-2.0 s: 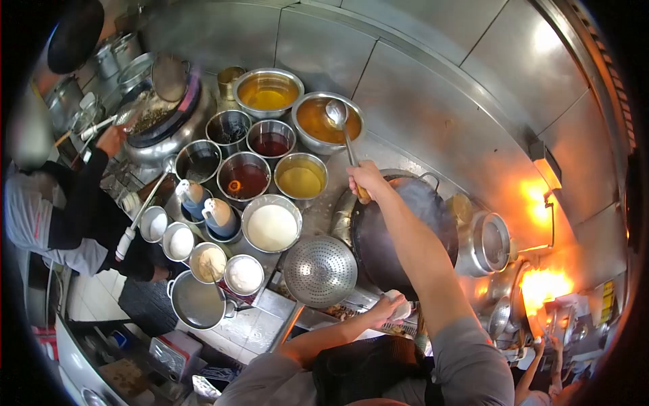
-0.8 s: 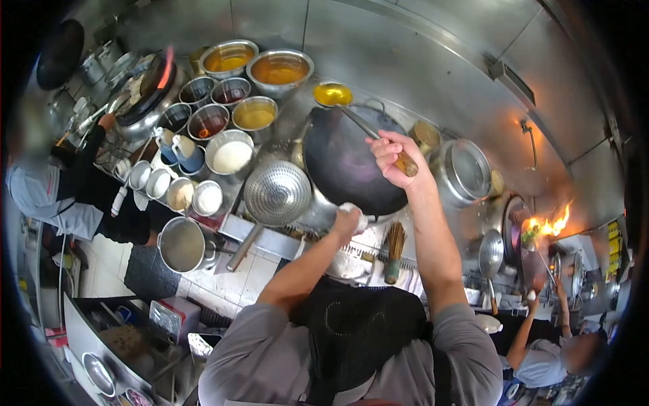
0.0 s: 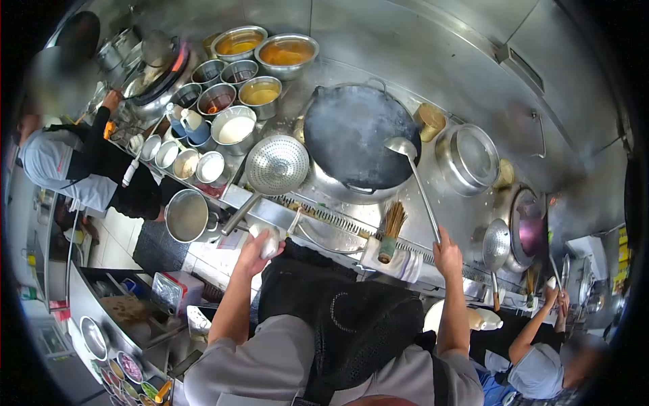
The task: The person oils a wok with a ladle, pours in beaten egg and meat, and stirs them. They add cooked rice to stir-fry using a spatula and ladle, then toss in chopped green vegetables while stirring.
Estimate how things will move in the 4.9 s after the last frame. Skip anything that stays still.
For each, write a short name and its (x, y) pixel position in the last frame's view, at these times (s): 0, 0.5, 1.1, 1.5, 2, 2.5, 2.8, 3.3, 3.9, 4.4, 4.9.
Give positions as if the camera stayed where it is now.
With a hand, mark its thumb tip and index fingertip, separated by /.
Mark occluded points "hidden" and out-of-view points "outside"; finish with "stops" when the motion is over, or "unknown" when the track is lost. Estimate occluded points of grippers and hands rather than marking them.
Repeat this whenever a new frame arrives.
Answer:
long steel ladle with wooden grip: (419, 183) (312, 71) (264, 53) (295, 59) (368, 155) (390, 193) (373, 168) (361, 179) (374, 179) (394, 184) (396, 182)
folded white cloth: (266, 240) (261, 207) (228, 198) (237, 202) (277, 248) (272, 262) (279, 244) (261, 217) (332, 190) (345, 189) (349, 189)
left hand: (267, 227)/(273, 225) (265, 203)/(263, 192) (230, 192)/(232, 184) (237, 195)/(242, 190) (278, 237)/(282, 233) (272, 252)/(274, 245) (283, 234)/(285, 228) (254, 204)/(267, 206) (323, 172)/(336, 179) (353, 181)/(351, 178) (355, 180)/(354, 182)
right hand: (436, 243)/(442, 224) (308, 101)/(325, 89) (271, 51)/(274, 53) (317, 61)/(320, 66) (378, 179)/(375, 176) (389, 238)/(395, 220) (383, 198)/(379, 190) (380, 211)/(376, 209) (389, 200)/(386, 197) (406, 204)/(403, 202) (411, 202)/(406, 198)

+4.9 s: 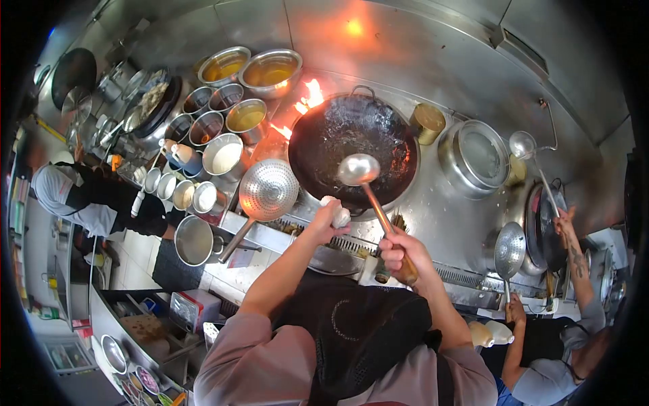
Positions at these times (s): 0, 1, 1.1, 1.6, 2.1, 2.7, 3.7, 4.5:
long steel ladle with wooden grip: (376, 206) (335, 69) (307, 51) (227, 11) (253, 2) outside (262, 77) (257, 62)
large black wok: (353, 151) (324, 110) (306, 98) (235, 51) (237, 36) (249, 17) (347, 147) (350, 147)
folded white cloth: (337, 211) (286, 158) (277, 145) (242, 82) (233, 83) (228, 68) (308, 198) (311, 200)
left hand: (342, 202)/(342, 203) (298, 154)/(296, 150) (287, 139)/(284, 137) (244, 74)/(235, 81) (246, 84)/(229, 79) (242, 73)/(224, 61) (315, 191)/(315, 190) (317, 192)/(315, 194)
right hand: (393, 228)/(389, 223) (359, 111)/(354, 85) (333, 86)/(326, 64) (246, 20)/(247, 18) (268, 17)/(263, 5) (283, 16)/outside (259, 96)/(270, 89) (262, 77)/(265, 77)

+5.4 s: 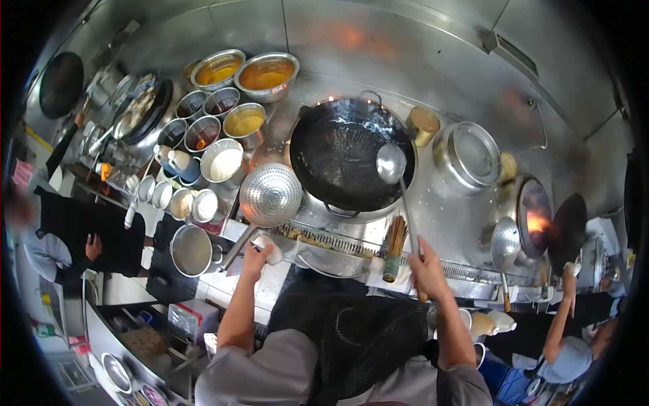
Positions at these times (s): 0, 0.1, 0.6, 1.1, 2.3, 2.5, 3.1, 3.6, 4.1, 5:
long steel ladle with wooden grip: (407, 205) (388, 217) (409, 202) (272, 234) outside outside outside outside outside outside
small steel bowl for diced meat: hidden hidden outside outside outside outside outside outside outside (428, 358)
left hand: (270, 243)/(261, 235) (276, 246)/(268, 236) (261, 276)/(251, 267) (268, 328)/(260, 328) outside outside outside outside outside (418, 356)/(418, 349)
right hand: (412, 253)/(418, 236) (405, 251)/(401, 239) (420, 250)/(422, 225) (360, 265)/(342, 262) outside outside outside outside outside outside

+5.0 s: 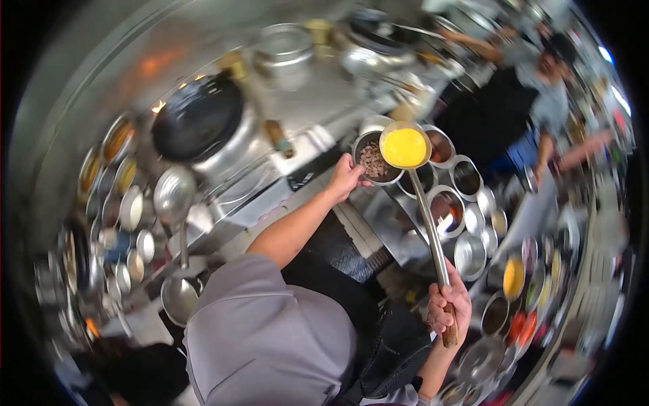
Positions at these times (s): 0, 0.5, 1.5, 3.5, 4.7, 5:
long steel ladle with wooden grip: (425, 208) (223, 115) (215, 109) (231, 115) (250, 95) (230, 77)
small steel bowl for diced meat: (375, 158) (169, 144) (173, 136) hidden hidden hidden
small steel bowl for cooked rice: hidden hidden hidden (389, 401) (188, 99) (164, 81)
portion of cooked white rice: hidden hidden hidden (392, 399) (202, 115) (190, 102)
left hand: (363, 165)/(356, 161) (167, 158)/(165, 159) (173, 143)/(170, 146) (391, 390)/(388, 389) (185, 122)/(185, 118) (166, 112)/(165, 108)
right hand: (450, 285)/(444, 255) (251, 129)/(249, 123) (250, 120)/(236, 110) (246, 124)/(238, 120) (296, 95)/(279, 87) (271, 90)/(259, 76)

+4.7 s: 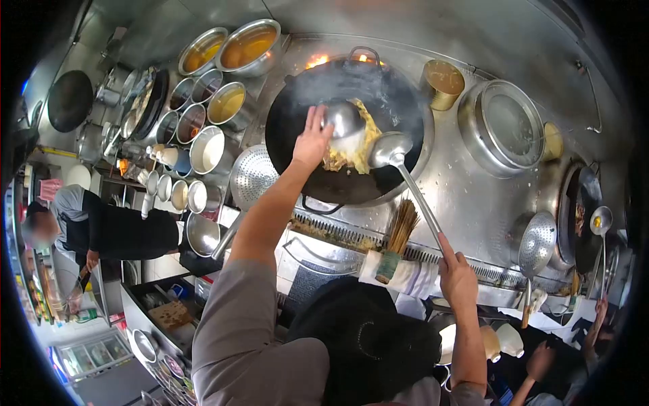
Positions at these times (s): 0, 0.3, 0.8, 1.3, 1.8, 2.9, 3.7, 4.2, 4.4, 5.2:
long steel ladle with wooden grip: (416, 193) (414, 164) (348, 194) (350, 226) (356, 210) (342, 173) (373, 212) (355, 214) (348, 260) (342, 188)
large black wok: (347, 132) (347, 132) (347, 132) (347, 132) (347, 132) (341, 129) (342, 136) (333, 164) (327, 185) (336, 140)
folded white cloth: (264, 227) (264, 227) (264, 227) (264, 227) (262, 227) (330, 199) (322, 208) (321, 246) (307, 271) (320, 204)
small steel bowl for cooked rice: (341, 120) (294, 107) (203, 343) outside hidden hidden hidden hidden hidden hidden
portion of cooked white rice: (347, 145) (331, 149) (314, 186) (299, 207) (310, 176) (284, 156) (308, 159) (317, 153) (299, 173) (295, 156)
left hand: (322, 128)/(325, 123) (288, 130)/(287, 125) (214, 351)/(213, 349) (246, 405)/(257, 401) (251, 243)/(245, 240) (321, 191)/(326, 190) (321, 203)/(323, 200) (320, 245)/(321, 242) (309, 259)/(313, 258) (315, 198)/(319, 198)
right hand: (447, 263)/(446, 234) (431, 248)/(440, 220) (373, 236)/(378, 208) (372, 273)/(382, 246) (387, 250)/(387, 228) (355, 249)/(366, 226) (389, 288)/(397, 267) (386, 272)/(387, 247) (390, 310)/(389, 285) (361, 284)/(371, 255)

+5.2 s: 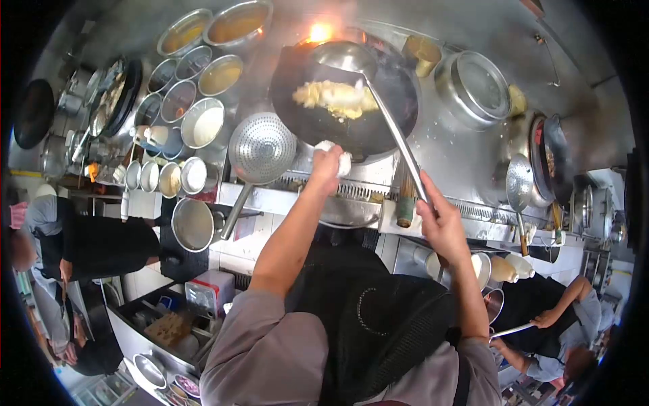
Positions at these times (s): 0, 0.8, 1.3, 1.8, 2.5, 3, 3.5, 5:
long steel ladle with wooden grip: (388, 119) (370, 146) (366, 119) (366, 116) (402, 131) (395, 165) (388, 158) (388, 143)
large black wok: (344, 98) (348, 91) (348, 90) (348, 88) (348, 90) (350, 120) (350, 119) (351, 90)
folded white cloth: (336, 158) (335, 154) (335, 155) (331, 153) (330, 153) (347, 184) (347, 190) (338, 155)
portion of cooked white rice: (335, 97) (334, 87) (331, 97) (332, 98) (339, 102) (351, 120) (345, 115) (336, 87)
left hand: (339, 147)/(342, 148) (341, 148)/(338, 146) (341, 147)/(337, 144) (338, 146)/(337, 143) (342, 144)/(342, 143) (347, 172)/(350, 175) (346, 178)/(347, 178) (344, 149)/(342, 144)
right hand: (418, 203)/(422, 173) (399, 197)/(398, 174) (389, 174)/(392, 153) (387, 162)/(390, 139) (422, 194)/(425, 174) (436, 204)/(431, 184) (429, 202)/(423, 181) (417, 192)/(416, 170)

